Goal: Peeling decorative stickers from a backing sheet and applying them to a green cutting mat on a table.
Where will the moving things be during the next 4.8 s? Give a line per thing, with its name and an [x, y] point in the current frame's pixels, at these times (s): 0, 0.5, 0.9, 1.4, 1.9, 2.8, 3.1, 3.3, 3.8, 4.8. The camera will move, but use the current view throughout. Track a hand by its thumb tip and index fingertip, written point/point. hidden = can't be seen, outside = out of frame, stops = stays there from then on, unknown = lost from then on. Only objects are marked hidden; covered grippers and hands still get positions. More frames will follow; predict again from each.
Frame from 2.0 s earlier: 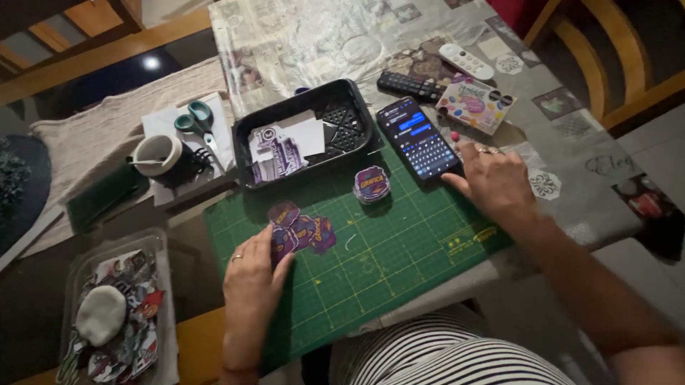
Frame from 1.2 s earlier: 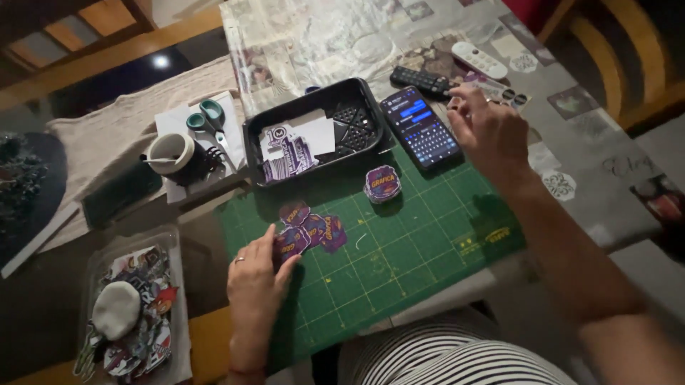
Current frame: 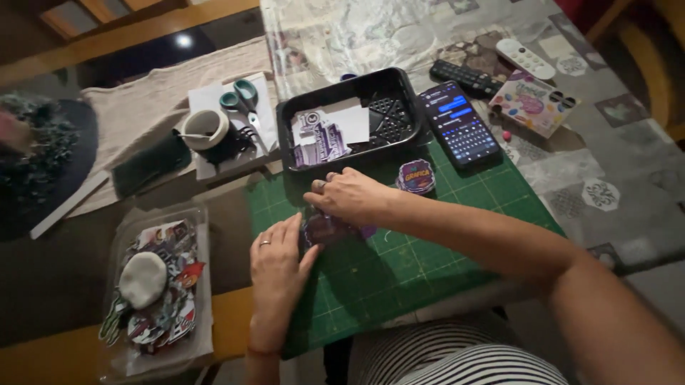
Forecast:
purple GRAFICA sticker: [323, 201] [321, 204] hidden hidden hidden [335, 200] [370, 197] [385, 184] [409, 144] [389, 169]
left hand: [318, 250]/[298, 216] [321, 247]/[299, 215] [319, 247]/[300, 216] [319, 248]/[300, 216] [319, 248]/[300, 216] [322, 248]/[299, 216] [345, 228]/[330, 197] [382, 195]/[382, 179] [369, 176]/[373, 166] [385, 182]/[384, 157]
right hand: [330, 210]/[313, 201] [337, 222]/[321, 206] [331, 222]/[320, 206] [327, 203]/[328, 199] [331, 197]/[328, 197] [343, 215]/[334, 197] [375, 197]/[374, 189] [391, 188]/[384, 180] [419, 146]/[414, 134] [398, 181]/[387, 155]

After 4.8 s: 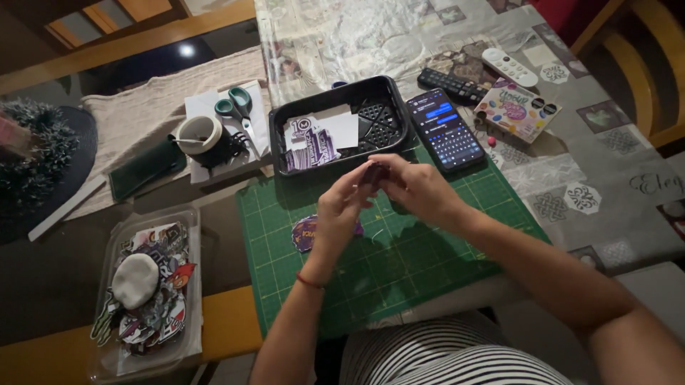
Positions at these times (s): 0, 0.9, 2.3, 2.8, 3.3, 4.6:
purple GRAFICA sticker: [375, 174] [378, 184] [396, 185] [394, 185] [401, 185] [401, 185]
small bunch of purple stickers: hidden hidden hidden [306, 225] [308, 222] [315, 205]
left hand: [370, 187]/[369, 162] [371, 198]/[372, 179] [335, 186]/[338, 172] [317, 244]/[305, 220] [319, 245]/[307, 216] [322, 212]/[315, 193]
right hand: [384, 186]/[373, 161] [387, 175]/[392, 177] [401, 201]/[379, 164] [399, 207]/[377, 166] [425, 145]/[421, 119] [486, 144]/[484, 146]

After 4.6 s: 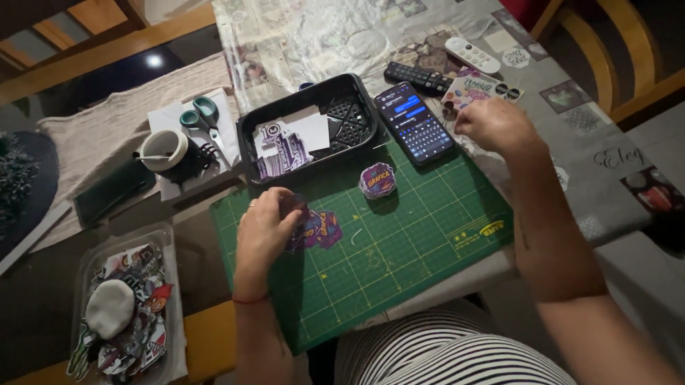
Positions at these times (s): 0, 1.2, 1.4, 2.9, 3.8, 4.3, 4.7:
left hand: [300, 215]/[292, 197] [298, 215]/[289, 198] [296, 215]/[289, 198] [283, 204]/[288, 191] stops
right hand: [457, 132]/[456, 134] [441, 145]/[465, 145] [442, 142]/[463, 143] [503, 280]/[474, 275] [431, 113]/[407, 95] [443, 104]/[421, 82] [445, 105]/[437, 91]

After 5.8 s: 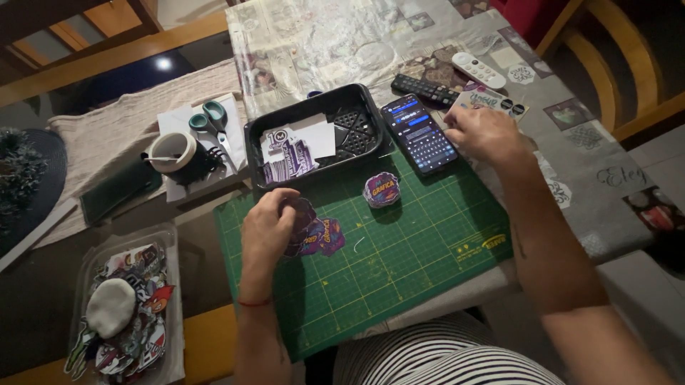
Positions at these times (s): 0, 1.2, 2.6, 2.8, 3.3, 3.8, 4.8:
small bunch of purple stickers: [300, 212] [299, 212] [300, 213] [300, 213] [301, 214] [302, 210] [339, 194]
left hand: [289, 211]/[300, 196] [287, 212]/[300, 198] [287, 212]/[299, 197] [286, 212]/[299, 197] [288, 212]/[300, 197] [292, 211]/[303, 195] [348, 206]/[342, 173]
right hand: [447, 135]/[449, 130] [449, 153]/[458, 140] [446, 156]/[457, 136] [445, 151]/[456, 137] [408, 145]/[429, 106] [397, 146]/[429, 89] [344, 204]/[340, 181]

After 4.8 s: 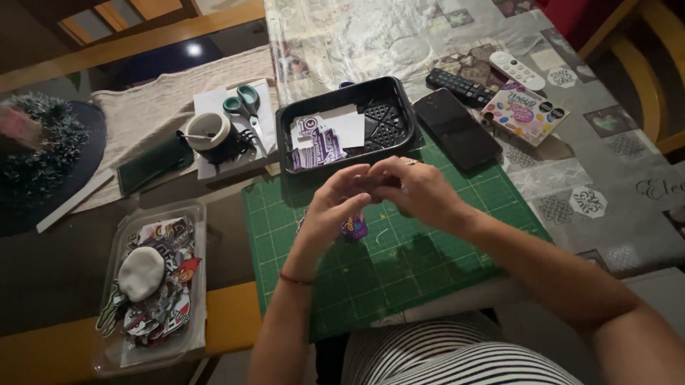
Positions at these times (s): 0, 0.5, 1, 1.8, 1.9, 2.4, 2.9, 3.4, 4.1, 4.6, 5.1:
small bunch of purple stickers: [367, 184] [355, 186] [355, 190] [371, 193] [373, 190] [366, 192] [369, 191] [367, 190] [360, 187] [373, 192] [379, 195]
purple GRAFICA sticker: hidden [401, 175] [418, 168] [381, 186] [382, 185] [381, 183] [409, 183] hidden hidden hidden hidden
purple GRAFICA sticker: hidden hidden hidden hidden hidden hidden hidden [377, 187] [409, 180] hidden hidden
left hand: [376, 196]/[373, 164] [351, 188]/[354, 165] [351, 192]/[355, 167] [381, 198]/[375, 175] [380, 196]/[376, 175] [369, 200]/[371, 183] [364, 193]/[367, 179] [374, 192]/[373, 186] [365, 185]/[368, 179] [380, 198]/[379, 194] [374, 204]/[380, 189]
right hand: [371, 195]/[369, 171] [402, 177]/[398, 166] [426, 160]/[421, 157] [384, 191]/[388, 179] [386, 183]/[388, 175] [380, 189]/[382, 165] [406, 179]/[405, 168] [378, 196]/[385, 181] [408, 179]/[410, 167] [383, 192]/[387, 182] [388, 190]/[391, 178]

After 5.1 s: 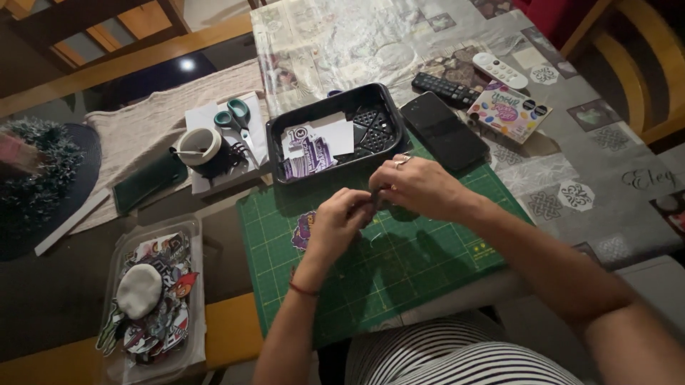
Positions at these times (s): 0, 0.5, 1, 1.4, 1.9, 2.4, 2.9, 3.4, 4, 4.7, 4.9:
small bunch of purple stickers: [370, 201] [354, 206] [364, 192] [372, 189] [372, 188] [402, 184] [402, 189] [402, 189] hidden hidden hidden
purple GRAFICA sticker: [377, 198] [394, 185] hidden hidden hidden hidden hidden hidden hidden hidden hidden
purple GRAFICA sticker: hidden hidden [303, 232] [303, 232] [303, 232] [303, 231] [303, 231] [311, 231] [351, 206] [399, 182] [397, 187]
left hand: [367, 210]/[371, 195] [361, 197]/[364, 188] [368, 200]/[369, 177] [366, 198]/[365, 178] [367, 200]/[364, 174] [333, 200]/[330, 182] [312, 220]/[302, 202] [315, 237]/[306, 216] [358, 211]/[353, 185] [349, 198]/[350, 187] [344, 196]/[346, 187]
right hand: [379, 196]/[382, 184] [400, 186]/[401, 173] [379, 195]/[372, 179] [380, 180]/[376, 183] [383, 185]/[372, 168] [403, 181]/[402, 174] [397, 171]/[400, 163] [398, 169]/[401, 162] [371, 203]/[363, 179] [407, 175]/[400, 166] [406, 181]/[407, 169]

